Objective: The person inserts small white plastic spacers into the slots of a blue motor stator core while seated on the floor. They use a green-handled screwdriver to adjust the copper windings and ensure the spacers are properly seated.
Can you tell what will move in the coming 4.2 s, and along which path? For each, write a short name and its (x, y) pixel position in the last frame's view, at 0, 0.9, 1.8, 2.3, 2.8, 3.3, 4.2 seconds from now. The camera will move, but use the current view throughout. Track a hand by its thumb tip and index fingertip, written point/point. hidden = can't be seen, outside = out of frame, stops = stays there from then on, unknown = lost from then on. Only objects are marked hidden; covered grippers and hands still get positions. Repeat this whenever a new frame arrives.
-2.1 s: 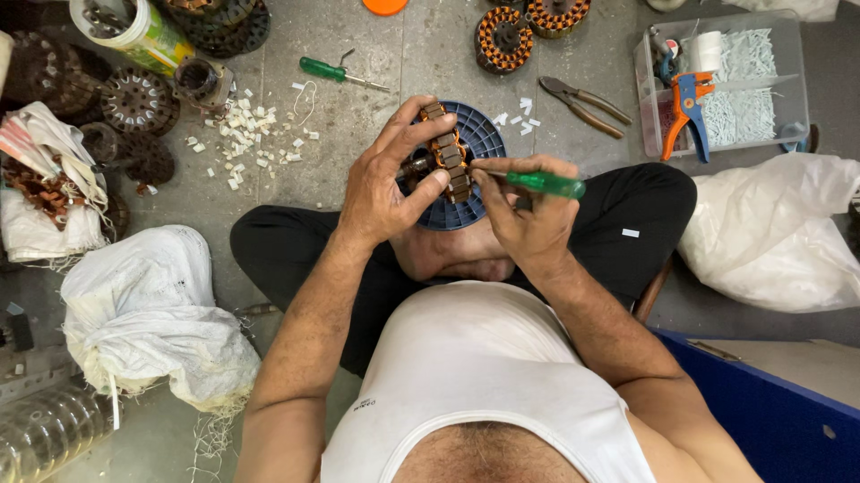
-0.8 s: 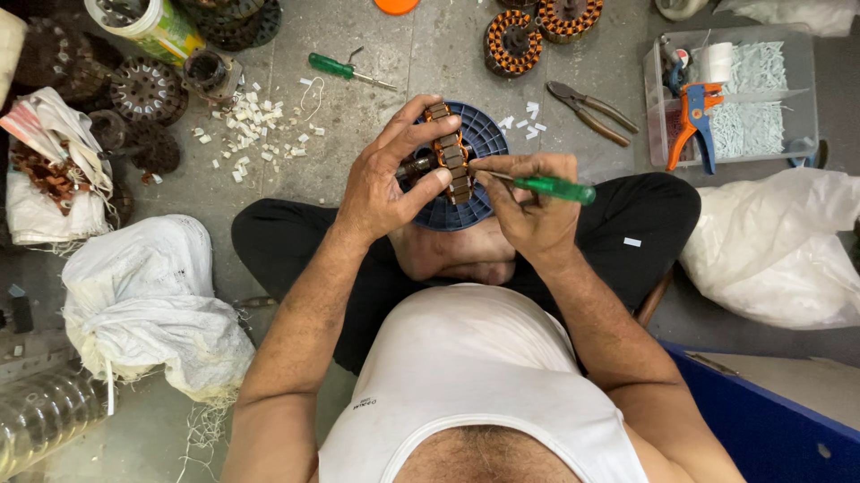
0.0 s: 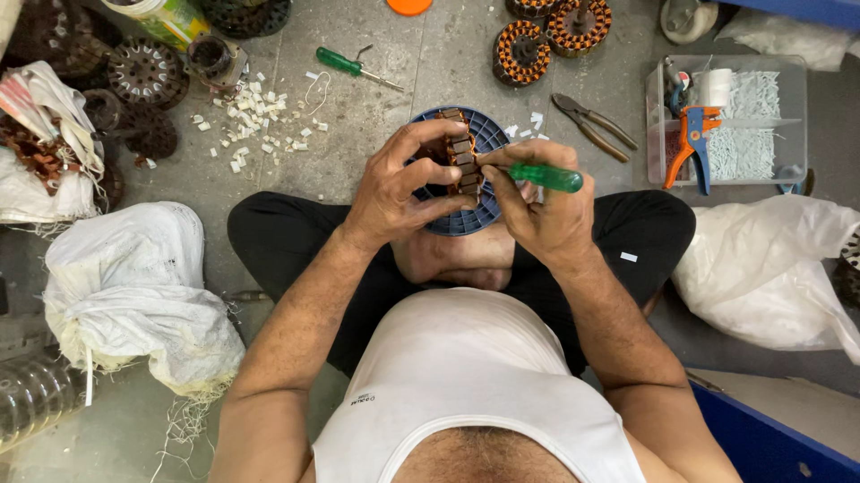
green-handled screwdriver: (529, 173) (556, 131) (571, 270) (580, 276) hidden hidden hidden
small white plastic spacer: (629, 256) (629, 256) (629, 256) (641, 251) (537, 266) (495, 261) (470, 170)
left hand: (475, 207)/(454, 180) (471, 205)/(463, 180) (471, 207)/(457, 167) (471, 200)/(448, 160) (519, 280)/(521, 262) (480, 273)/(483, 257) (448, 177)/(447, 121)
right hand: (491, 170)/(522, 151) (501, 151)/(534, 118) (575, 302)/(569, 272) (632, 254)/(648, 253) (529, 282)/(537, 269) (500, 273)/(503, 257) (478, 178)/(482, 160)

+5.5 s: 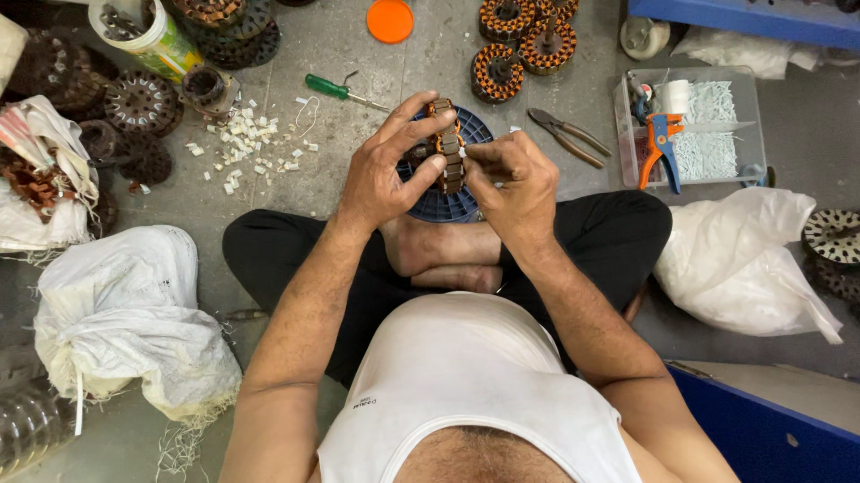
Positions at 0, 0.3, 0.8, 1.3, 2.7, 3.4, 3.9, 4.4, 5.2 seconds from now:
left hand: (441, 163)/(448, 117) (448, 165)/(451, 121) (445, 168)/(453, 119) (445, 168)/(453, 121) (445, 167)/(451, 125) (444, 172)/(450, 127) (445, 174)/(451, 125) (440, 171)/(447, 121) (443, 185)/(446, 123)

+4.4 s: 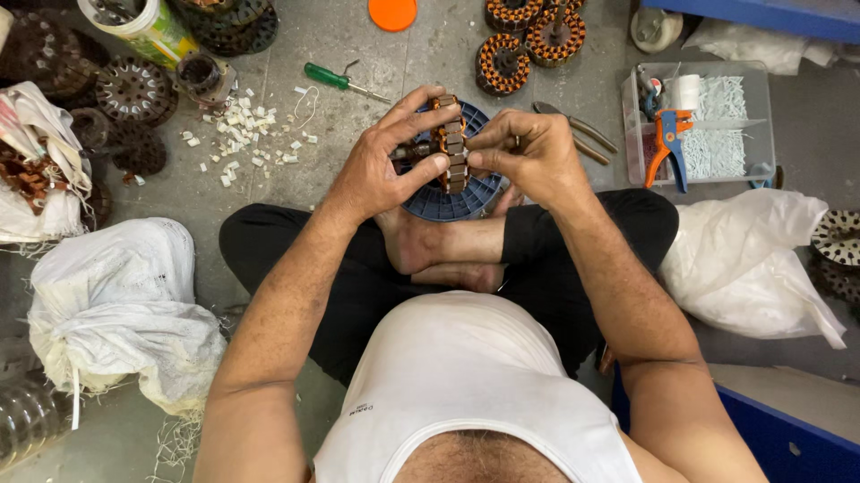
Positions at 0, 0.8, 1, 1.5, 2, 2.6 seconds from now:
left hand: (445, 167)/(454, 116) (448, 182)/(453, 118) (451, 185)/(453, 118) (452, 188)/(454, 121) (452, 188)/(453, 121) (444, 174)/(454, 122)

